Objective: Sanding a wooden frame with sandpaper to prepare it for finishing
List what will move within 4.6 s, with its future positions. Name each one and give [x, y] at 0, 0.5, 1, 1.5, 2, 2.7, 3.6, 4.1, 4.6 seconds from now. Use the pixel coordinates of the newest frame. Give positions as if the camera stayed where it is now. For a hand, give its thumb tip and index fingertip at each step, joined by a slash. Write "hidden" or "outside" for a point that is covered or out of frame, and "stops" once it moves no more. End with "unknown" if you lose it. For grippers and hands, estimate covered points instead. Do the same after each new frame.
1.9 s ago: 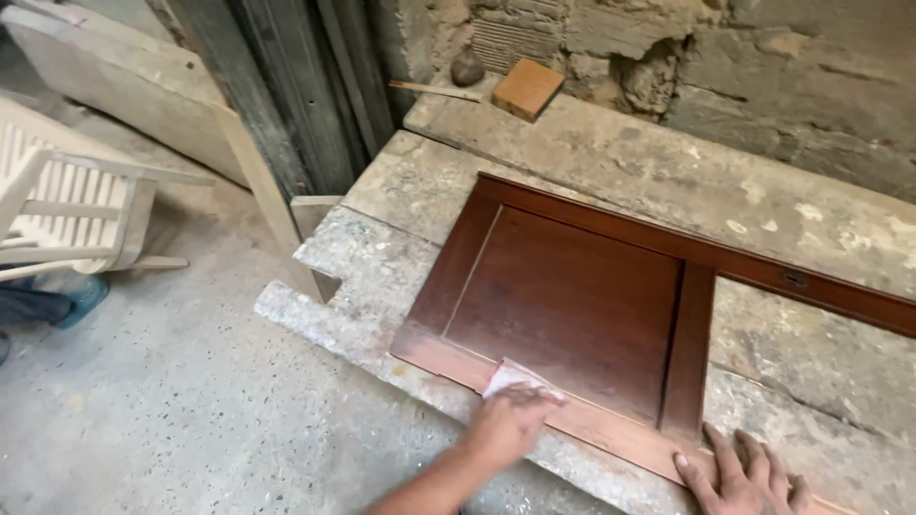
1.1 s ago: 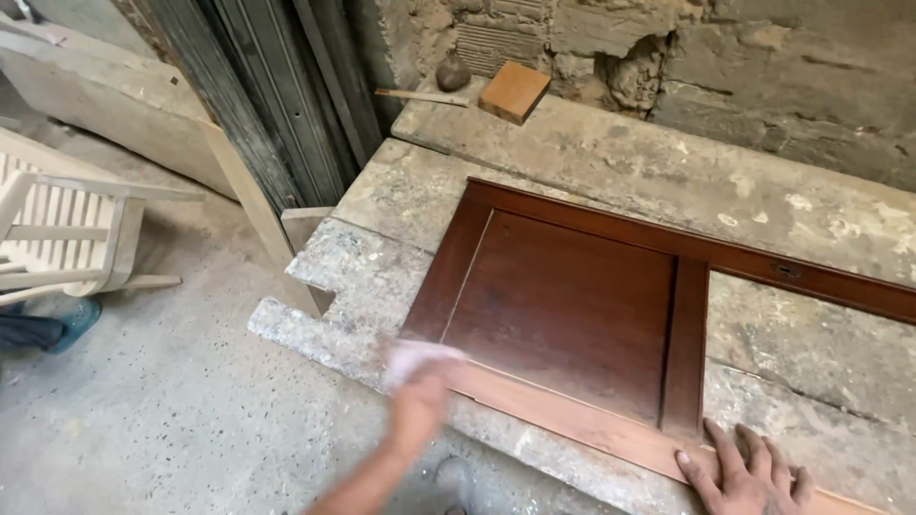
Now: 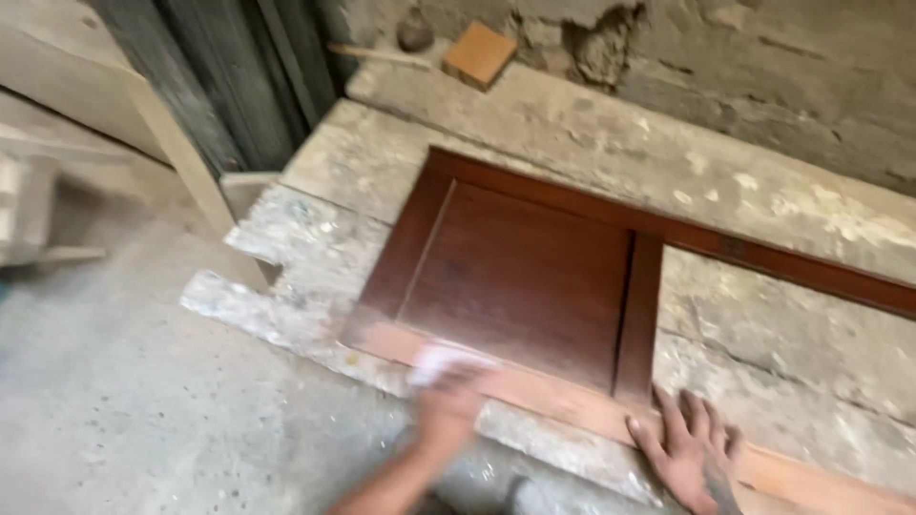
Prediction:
folded white and red sandpaper: [449, 365] [287, 353] [390, 409] [433, 400] [460, 405] hidden [463, 364] [436, 351] [421, 348]
left hand: [471, 396]/[494, 371] [285, 358]/[287, 337] [343, 371]/[346, 335] [405, 399]/[408, 364] [448, 423]/[430, 364] [376, 407]/[391, 373] [359, 294]/[359, 285] stops
right hand: [635, 418]/[657, 384] [523, 451]/[552, 392] [399, 416]/[398, 393] [440, 401]/[444, 361] [459, 406]/[454, 371] [485, 389]/[490, 373] [435, 370]/[438, 346] [413, 348]/[414, 346] [411, 346]/[406, 358]

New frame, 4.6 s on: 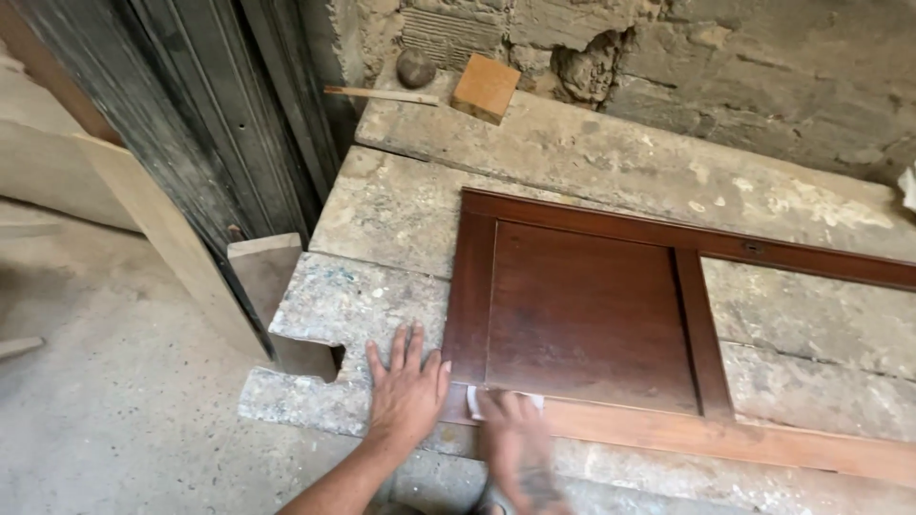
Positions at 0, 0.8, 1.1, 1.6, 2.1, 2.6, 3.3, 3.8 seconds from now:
folded white and red sandpaper: [504, 403] [484, 401] [482, 404] [529, 405] [540, 412] [625, 422] [582, 416] [564, 414]
right hand: [494, 403]/[488, 416] [487, 421]/[471, 399] [483, 405]/[470, 404] [516, 400]/[504, 400] [518, 418]/[508, 418] [601, 405]/[587, 418] [575, 422]/[569, 414] [554, 422]/[546, 410]

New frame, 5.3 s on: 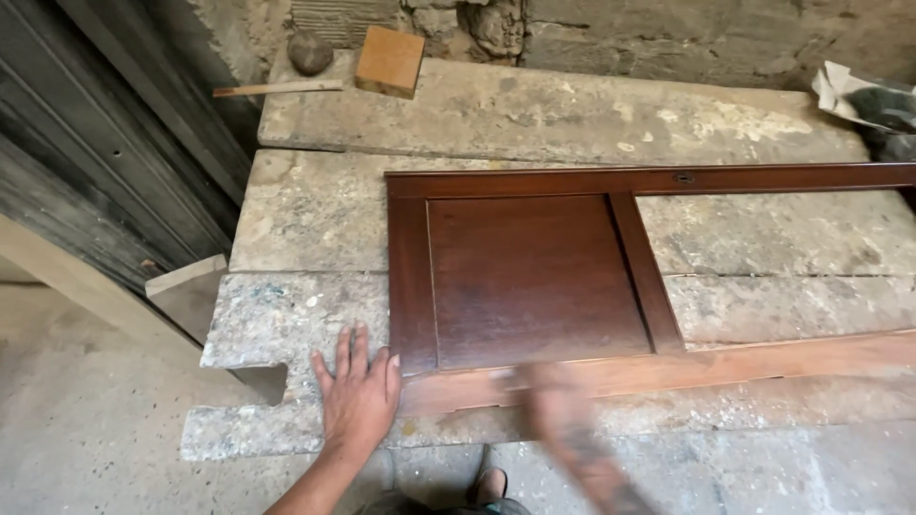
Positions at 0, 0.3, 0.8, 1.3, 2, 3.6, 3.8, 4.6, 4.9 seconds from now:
folded white and red sandpaper: [537, 378] [505, 380] [503, 379] [594, 377] [632, 369] [577, 370] [503, 379] [488, 375] [576, 370]
right hand: [506, 380]/[502, 380] [493, 390]/[501, 394] [509, 384]/[500, 388] [595, 386]/[587, 379] [632, 387]/[627, 360] [579, 369]/[573, 356] [496, 404]/[482, 373] [507, 383]/[489, 377] [563, 374]/[542, 380]

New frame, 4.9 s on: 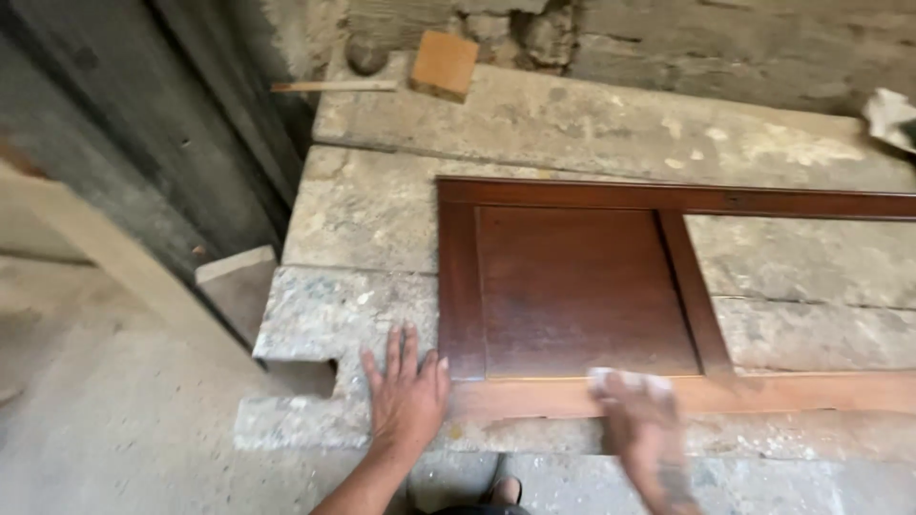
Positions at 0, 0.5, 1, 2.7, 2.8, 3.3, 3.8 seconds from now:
folded white and red sandpaper: [627, 385] [619, 384] [566, 387] [638, 389] [695, 386] [694, 404] [672, 404]
right hand: [614, 388]/[590, 393] [595, 403]/[595, 378] [553, 412]/[542, 392] [629, 392]/[616, 387] [661, 398]/[649, 385] [669, 426]/[660, 401] [652, 440]/[628, 405]

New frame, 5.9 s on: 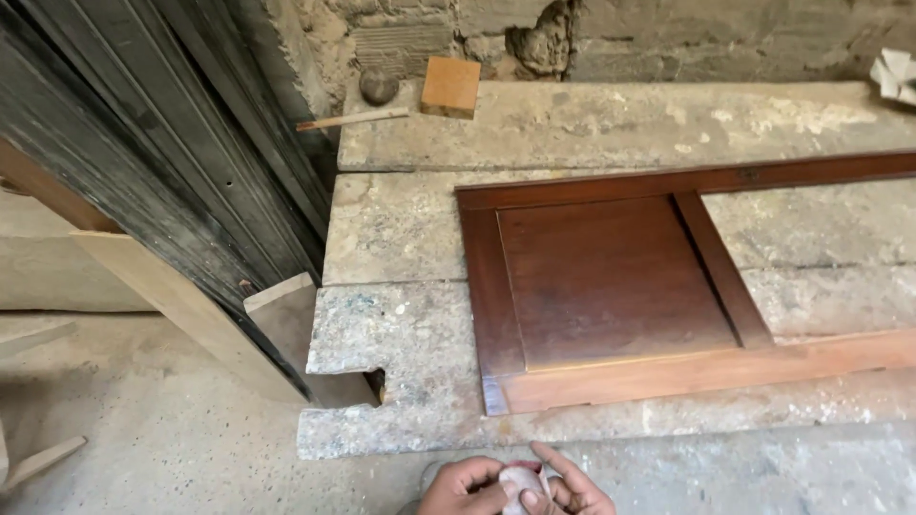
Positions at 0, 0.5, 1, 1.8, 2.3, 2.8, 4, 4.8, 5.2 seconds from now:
folded white and red sandpaper: [521, 489] [549, 451] [549, 400] [505, 387] [544, 388] [575, 391] [558, 387] [564, 389] [576, 391]
left hand: [514, 484]/[522, 477] [507, 456]/[510, 429] [423, 436]/[419, 418] [531, 312]/[512, 277] [531, 320]/[508, 276] stops
right hand: [525, 496]/[529, 450] [548, 447]/[559, 423] [528, 453]/[502, 405] [491, 427]/[452, 403] [518, 441]/[489, 401] [541, 427]/[517, 403] [531, 431]/[499, 395] [536, 421]/[505, 390] [551, 432]/[515, 388]

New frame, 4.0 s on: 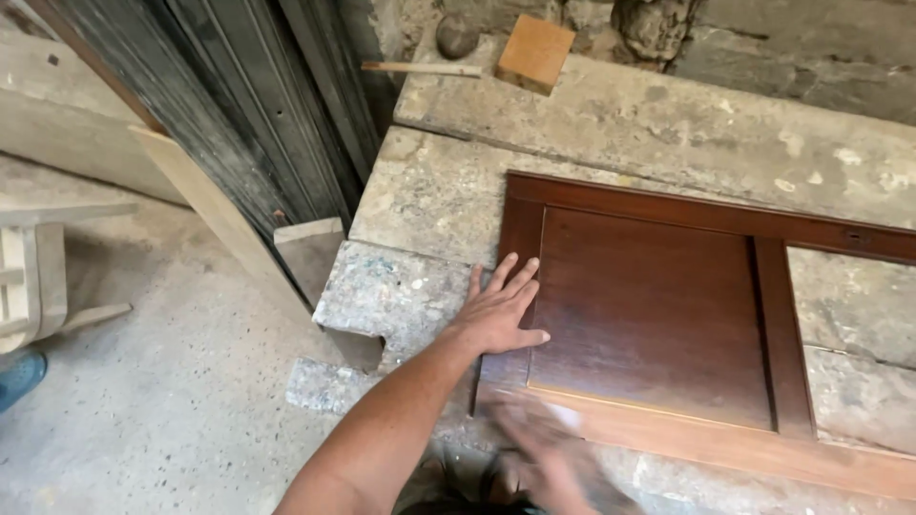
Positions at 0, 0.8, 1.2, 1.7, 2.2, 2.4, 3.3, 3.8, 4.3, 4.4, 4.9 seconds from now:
folded white and red sandpaper: [551, 416] [557, 419] [569, 424] [578, 422] [527, 413] [565, 419] [608, 442] [539, 429] [503, 421] [542, 428] [597, 436]
right hand: [510, 450]/[487, 405] [518, 441]/[495, 400] [531, 455]/[507, 401] [533, 443]/[515, 408] [483, 439]/[467, 398] [536, 449]/[501, 407] [566, 452]/[535, 429] [499, 462]/[469, 426] [486, 471]/[452, 429] [513, 461]/[484, 428] [557, 465]/[531, 432]

